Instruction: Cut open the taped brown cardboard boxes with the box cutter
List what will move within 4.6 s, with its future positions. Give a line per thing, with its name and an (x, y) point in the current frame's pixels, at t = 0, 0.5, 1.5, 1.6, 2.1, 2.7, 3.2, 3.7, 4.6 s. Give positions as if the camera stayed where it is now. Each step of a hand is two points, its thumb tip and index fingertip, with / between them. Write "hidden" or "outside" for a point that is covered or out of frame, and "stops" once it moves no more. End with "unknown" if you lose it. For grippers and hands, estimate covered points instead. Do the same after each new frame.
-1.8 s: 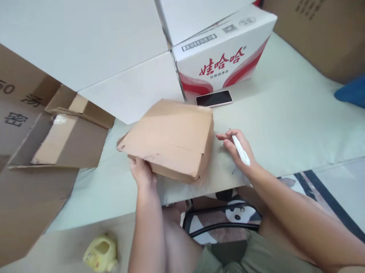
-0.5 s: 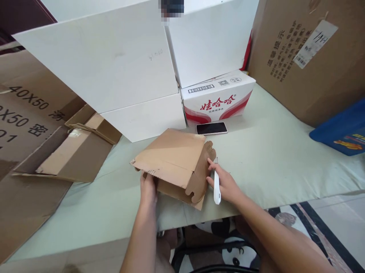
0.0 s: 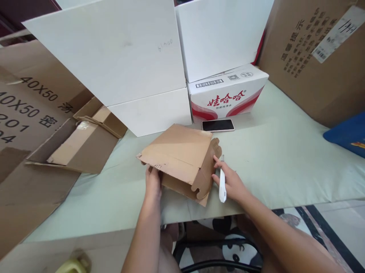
white box cutter: (222, 184) (222, 184) (232, 186) (232, 184) (241, 180) (265, 207) (246, 187) (254, 185) (255, 184)
brown cardboard box with notched flaps: (181, 162) (180, 160) (192, 160) (188, 158) (143, 176) (178, 181) (174, 177) (186, 177) (188, 165)
left hand: (160, 160)/(160, 156) (161, 160)/(160, 156) (156, 159)/(162, 161) (149, 160)/(158, 165) (112, 174)/(130, 164) (137, 165)/(147, 162) (147, 167)/(148, 166) (155, 167)/(161, 163) (154, 151)/(170, 150)
right hand: (214, 176)/(214, 171) (214, 176)/(213, 170) (224, 182)/(229, 175) (221, 180)/(228, 174) (219, 172)/(232, 164) (233, 192)/(239, 164) (222, 179)/(235, 173) (231, 177)/(246, 174) (235, 176)/(244, 171)

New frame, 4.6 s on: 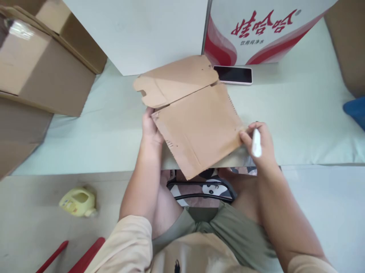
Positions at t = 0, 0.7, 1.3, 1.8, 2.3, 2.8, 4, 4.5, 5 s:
white box cutter: (256, 143) (258, 140) outside (305, 86) (125, 89) outside (238, 175) (248, 189) (223, 143)
brown cardboard box with notched flaps: (191, 115) (191, 96) outside (326, 25) stops
taped brown cardboard box with torn patch: (40, 72) (40, 72) (40, 72) (40, 72) (40, 72) (52, 85) (184, 125) (183, 137) (188, 137)
left hand: (147, 90)/(168, 95) (162, 104)/(158, 97) (165, 104)/(170, 110) (157, 100)/(163, 106) (91, 125)/(92, 130) (40, 153)/(41, 161) (134, 106)/(146, 109) (156, 116)/(163, 116) unknown
right hand: (238, 133)/(248, 130) (242, 126)/(235, 123) outside (275, 76)/(280, 75) (122, 110)/(118, 105) (12, 126)/(15, 124) (215, 145)/(208, 140) (225, 152)/(222, 152) (210, 129)/(207, 124)

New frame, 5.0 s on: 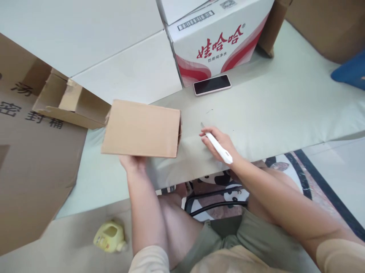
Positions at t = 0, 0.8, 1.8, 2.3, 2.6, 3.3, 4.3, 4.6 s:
white box cutter: (218, 147) (233, 154) (239, 140) (225, 143) (227, 143) (221, 151) (226, 153) (226, 153)
taped brown cardboard box with torn patch: (189, 149) (196, 147) (196, 150) stops
right hand: (201, 138)/(199, 134) (207, 142)/(202, 141) (191, 137)/(199, 146) (193, 137)/(188, 136) (194, 137)/(190, 136) (192, 142)/(188, 141) (194, 142)/(191, 141) (194, 142)/(192, 143)

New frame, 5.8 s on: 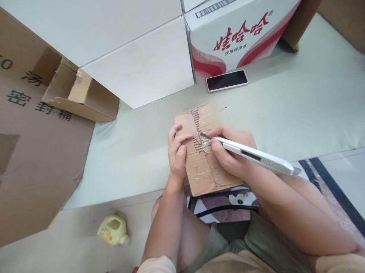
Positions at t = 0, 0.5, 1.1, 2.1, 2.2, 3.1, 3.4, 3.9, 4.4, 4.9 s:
white box cutter: (252, 154) (255, 154) (251, 153) (248, 153) (249, 153) (252, 151) (254, 151) (257, 151) stops
right hand: (213, 140)/(207, 140) (213, 141)/(208, 142) (213, 142)/(207, 141) (211, 143)/(206, 143) (211, 143)/(206, 143) (212, 144)/(207, 145) (212, 143)/(208, 146) (213, 143)/(211, 146) stops

